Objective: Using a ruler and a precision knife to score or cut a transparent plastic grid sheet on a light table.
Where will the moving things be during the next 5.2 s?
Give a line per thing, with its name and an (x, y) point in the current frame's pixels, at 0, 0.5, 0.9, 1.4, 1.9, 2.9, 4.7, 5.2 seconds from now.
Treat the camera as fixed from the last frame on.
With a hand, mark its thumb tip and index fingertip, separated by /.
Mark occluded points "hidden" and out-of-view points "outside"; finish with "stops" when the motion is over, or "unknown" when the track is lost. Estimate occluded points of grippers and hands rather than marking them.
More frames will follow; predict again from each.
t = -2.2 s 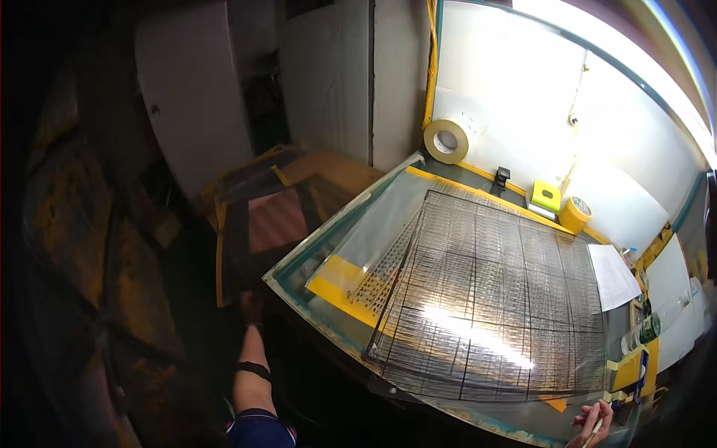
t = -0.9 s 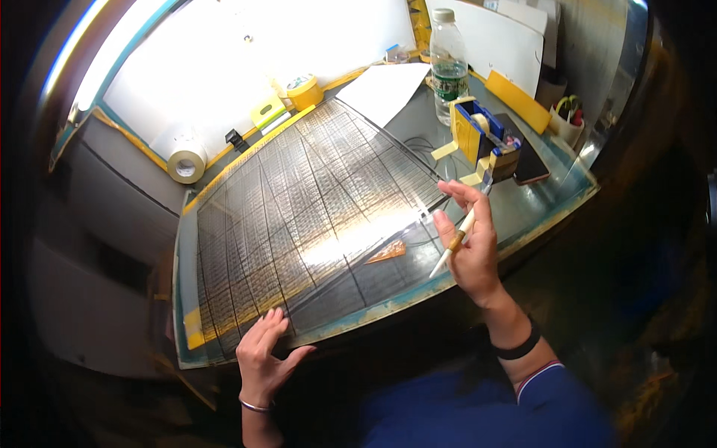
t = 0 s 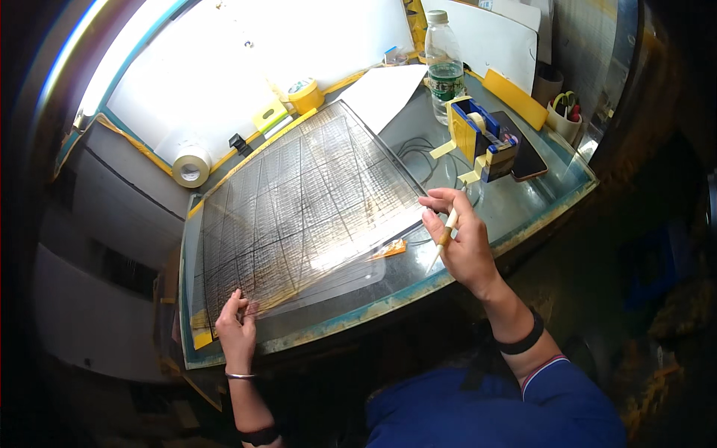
white precision knife: (448, 228) (453, 235) (477, 232) (458, 244) (438, 242) (443, 253) (438, 255) (438, 256)
transparent plastic grid sheet: (300, 213) (304, 233) (299, 234) (291, 247) (296, 255) stops
left hand: (250, 306)/(242, 296) (287, 342)/(268, 313) (352, 305)/(339, 269) (334, 308)/(320, 275) (335, 301)/(328, 272) unknown
right hand: (423, 214)/(432, 191) (427, 214)/(430, 196) (447, 201)/(434, 192) (427, 232)/(410, 230) (405, 223)/(390, 243) (398, 266)/(400, 263) stops

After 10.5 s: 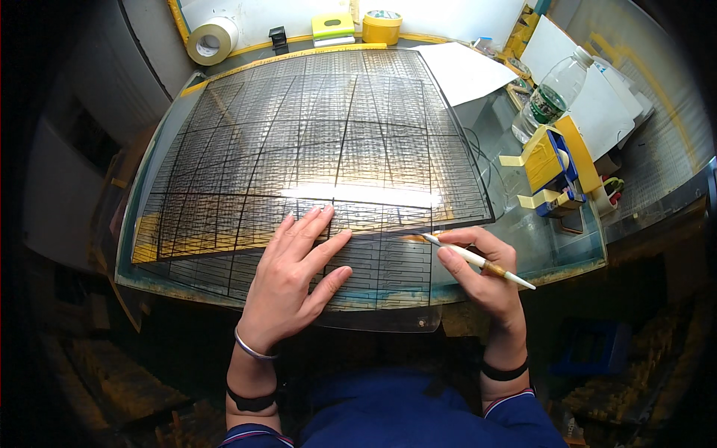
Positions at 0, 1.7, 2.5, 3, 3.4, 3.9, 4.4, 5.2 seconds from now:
white precision knife: (478, 261) hidden (477, 267) (478, 270) (478, 270) (493, 250) stops

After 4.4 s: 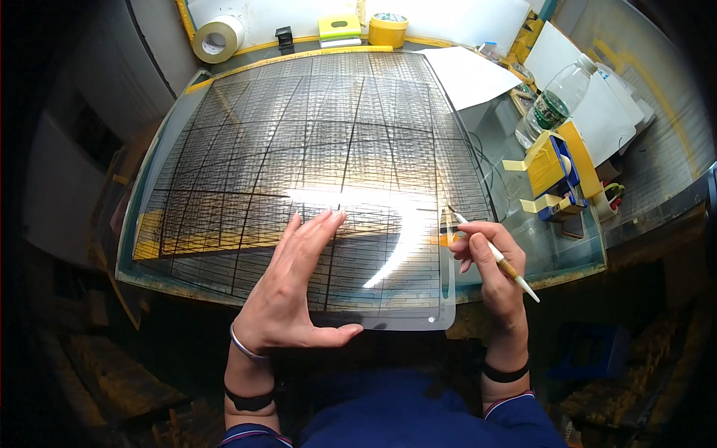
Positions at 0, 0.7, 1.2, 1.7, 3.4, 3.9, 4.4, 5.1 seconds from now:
white precision knife: (495, 253) (500, 254) (499, 256) (495, 258) (495, 258) (497, 258) (487, 265) (462, 278)
left hand: (353, 332)/(338, 213) (350, 329)/(338, 218) (359, 332)/(345, 220) (363, 336)/(346, 221) (370, 328)/(343, 216) (370, 327)/(348, 220) unknown
right hand: (474, 236)/(459, 226) (474, 236)/(467, 226) (464, 241)/(464, 231) (454, 247)/(460, 236) (454, 247)/(459, 237) (466, 240)/(461, 233) (468, 245)/(444, 218) (417, 273)/(414, 264)

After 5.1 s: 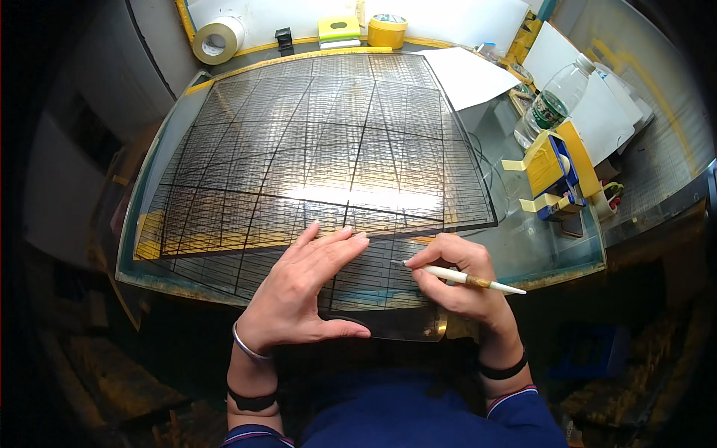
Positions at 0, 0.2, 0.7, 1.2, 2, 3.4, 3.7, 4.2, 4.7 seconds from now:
white precision knife: (462, 278) (460, 275) (459, 275) (460, 278) (485, 267) (476, 272) (472, 285) (468, 290) (459, 267)
right hand: (416, 272)/(414, 263) (417, 270)/(414, 261) (417, 272)/(413, 264) (416, 275)/(412, 267) (437, 256)/(436, 252) (429, 263)/(430, 257) (426, 280)/(426, 273) (421, 287)/(426, 282) (428, 257)/(428, 238)

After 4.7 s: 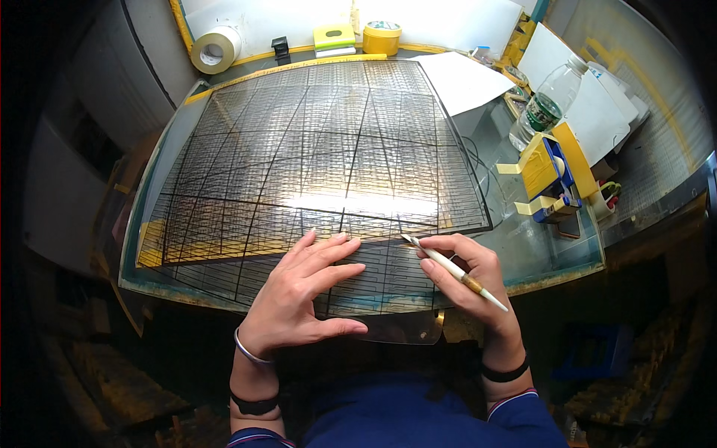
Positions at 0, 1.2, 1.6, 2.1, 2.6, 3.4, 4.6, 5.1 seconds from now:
white precision knife: (455, 271) (475, 273) (479, 258) (475, 259) (459, 292) (457, 303) (470, 263) (459, 296)
right hand: (424, 261)/(423, 243) (438, 267)/(437, 258) (444, 248)/(444, 245) (439, 252)/(438, 241) (424, 299)/(418, 290) (421, 313)/(417, 303) (433, 260)/(432, 249) (425, 304)/(422, 297)

